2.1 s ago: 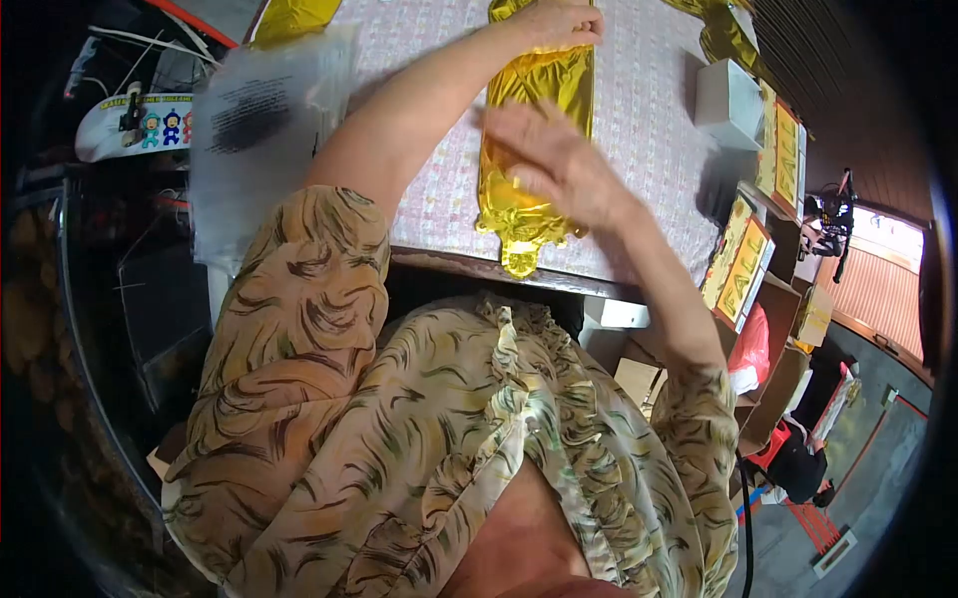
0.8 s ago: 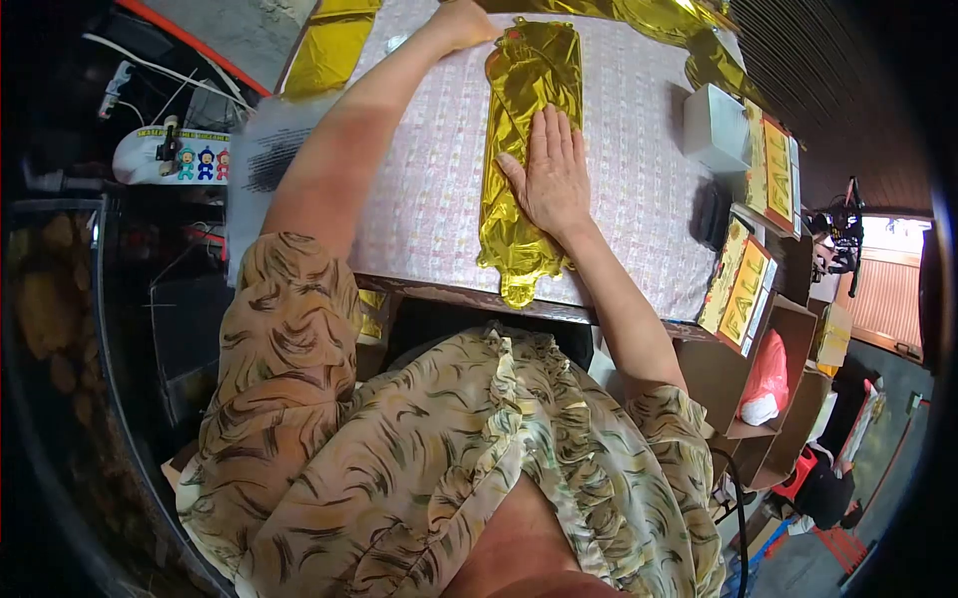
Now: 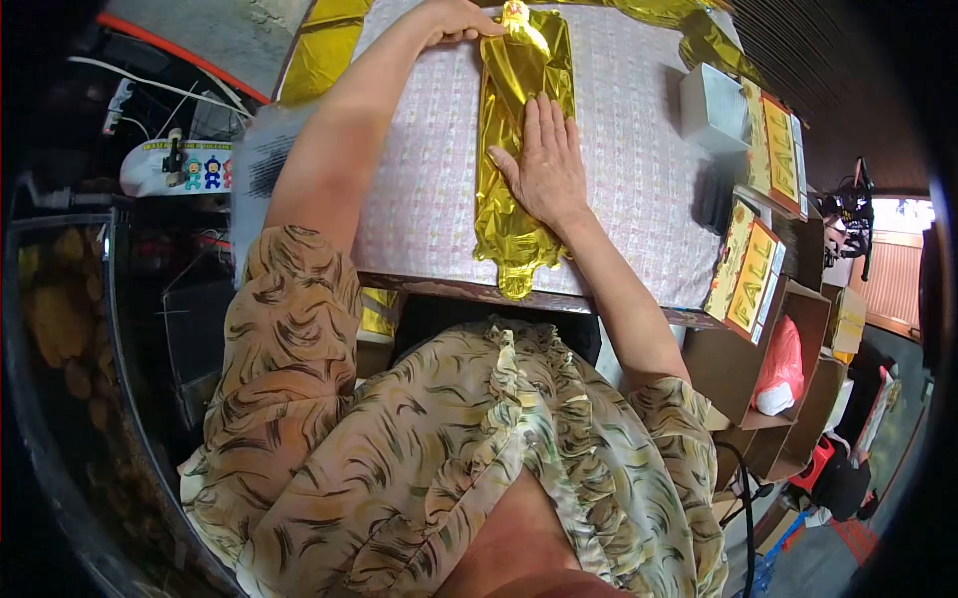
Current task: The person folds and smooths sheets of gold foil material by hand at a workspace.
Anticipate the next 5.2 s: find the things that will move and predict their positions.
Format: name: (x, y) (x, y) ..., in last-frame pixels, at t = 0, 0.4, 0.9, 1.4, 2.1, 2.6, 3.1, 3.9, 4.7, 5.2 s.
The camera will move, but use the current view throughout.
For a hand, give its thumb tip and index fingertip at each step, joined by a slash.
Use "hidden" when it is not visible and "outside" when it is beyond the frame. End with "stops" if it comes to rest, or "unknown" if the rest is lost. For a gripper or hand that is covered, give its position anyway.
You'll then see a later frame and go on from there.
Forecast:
left hand: (489, 36)/(477, 34) (498, 28)/(485, 29) (511, 18)/(512, 20) (513, 30)/(520, 25) (555, 42)/(553, 28) (566, 77)/(560, 60) unknown

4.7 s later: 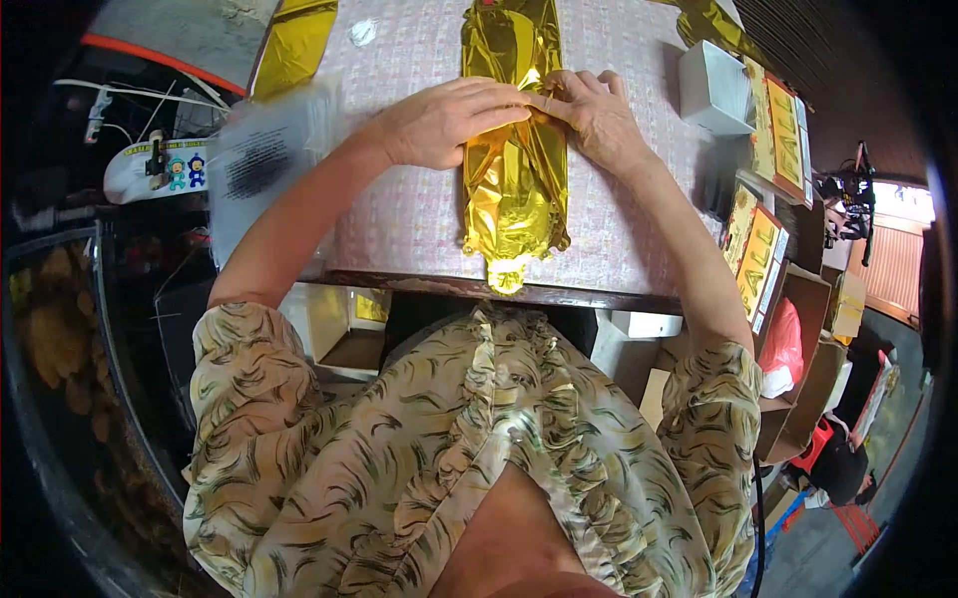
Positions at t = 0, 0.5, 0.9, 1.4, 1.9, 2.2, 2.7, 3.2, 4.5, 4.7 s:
gold foil balloon: (513, 123) (509, 112) (511, 58) (505, 65) (503, 62) (503, 53) (500, 55) (502, 56) (512, 52) (514, 56)
left hand: (478, 133)/(529, 112) (498, 116)/(514, 94) (487, 45)/(499, 55) (485, 38)/(505, 51) (461, 90)/(446, 91) (464, 93)/(446, 95) (463, 94)/(443, 97) (466, 95)/(443, 96) (473, 103)/(449, 103) (468, 101)/(450, 87)
right hand: (551, 117)/(526, 94) (569, 106)/(534, 79) (554, 91)/(547, 74) (547, 101)/(550, 95) (549, 98)/(552, 91) (546, 102)/(550, 98) (546, 99)/(556, 98) (547, 66)/(562, 73) (476, 61)/(516, 27) (481, 57)/(526, 29)

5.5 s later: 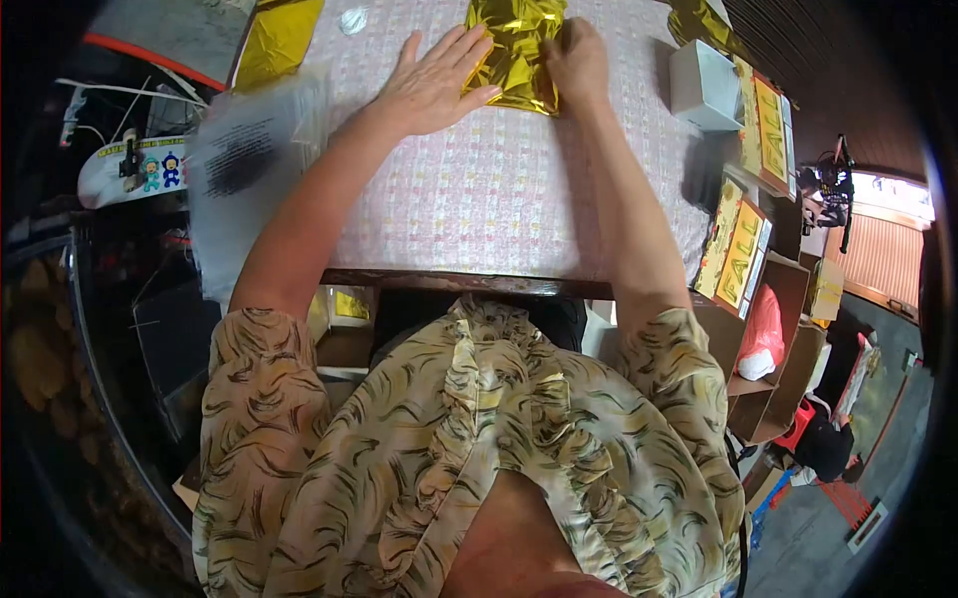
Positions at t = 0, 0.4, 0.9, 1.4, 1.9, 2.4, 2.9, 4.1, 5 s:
gold foil balloon: (515, 52) (514, 53) (497, 9) (509, 146) (510, 148) (515, 153) (512, 107) (505, 101) (517, 108)
right hand: (552, 39)/(563, 25) (548, 12)/(573, 27) (590, 46)/(577, 25) (569, 168)/(559, 155) (573, 172)/(562, 159) (593, 126)/(569, 85) (559, 53)/(555, 50) (485, 67)/(515, 34) (572, 29)/(578, 36)

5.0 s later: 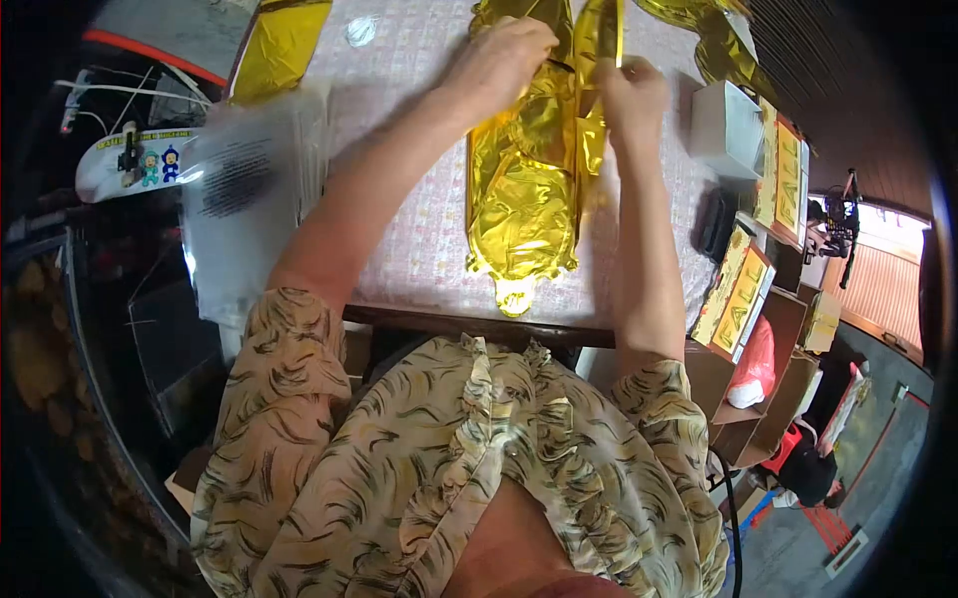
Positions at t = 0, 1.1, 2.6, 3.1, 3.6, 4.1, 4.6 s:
left hand: (541, 55)/(546, 42) (577, 85)/(571, 43) (481, 50)/(471, 37) (570, 69)/(584, 39) (571, 83)/(583, 50) (559, 72)/(568, 58) (554, 74)/(566, 53)
right hand: (598, 62)/(603, 67) (610, 73)/(617, 73) (610, 72)/(615, 82) (611, 75)/(617, 81) (611, 75)/(614, 79) (612, 72)/(619, 81) (616, 63)/(615, 63)

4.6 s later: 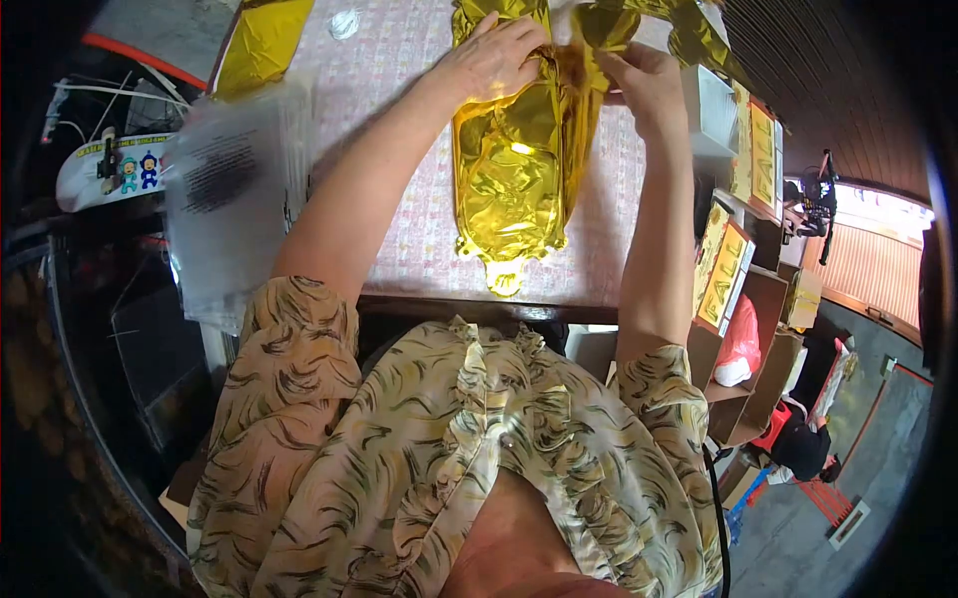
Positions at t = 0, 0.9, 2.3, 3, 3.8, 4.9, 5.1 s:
gold foil balloon: (516, 123) (511, 129) (500, 128) stops
left hand: (534, 62)/(545, 42) (530, 33)/(548, 26) outside (549, 41)/(538, 32) (550, 41)/(543, 31) (548, 51)/(535, 36) (549, 51)/(536, 37)
right hand: (594, 50)/(592, 50) (481, 74)/(461, 31) (511, 77)/(541, 50) (500, 79)/(534, 47) (489, 84)/(519, 47) unknown

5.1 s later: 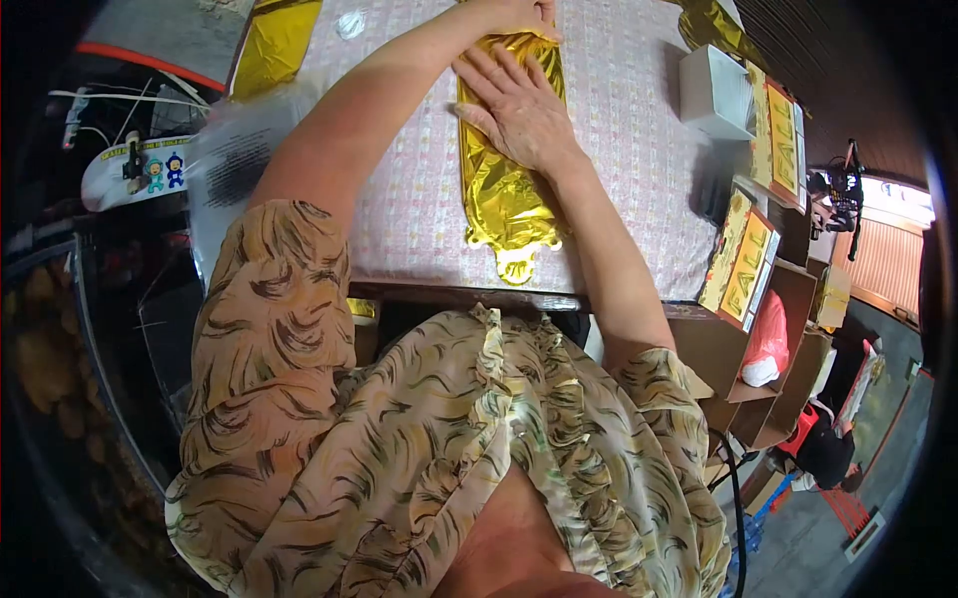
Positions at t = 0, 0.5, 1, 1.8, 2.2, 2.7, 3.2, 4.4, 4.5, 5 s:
left hand: (554, 38)/(541, 25) (557, 41)/(540, 28) (555, 38)/(541, 24) (470, 7)/(428, 5) outside outside outside (548, 28)/(558, 10) (553, 40)/(561, 26) (553, 41)/(554, 30)
right hand: (461, 107)/(464, 56) (443, 264)/(421, 193) (480, 109)/(523, 59) unknown

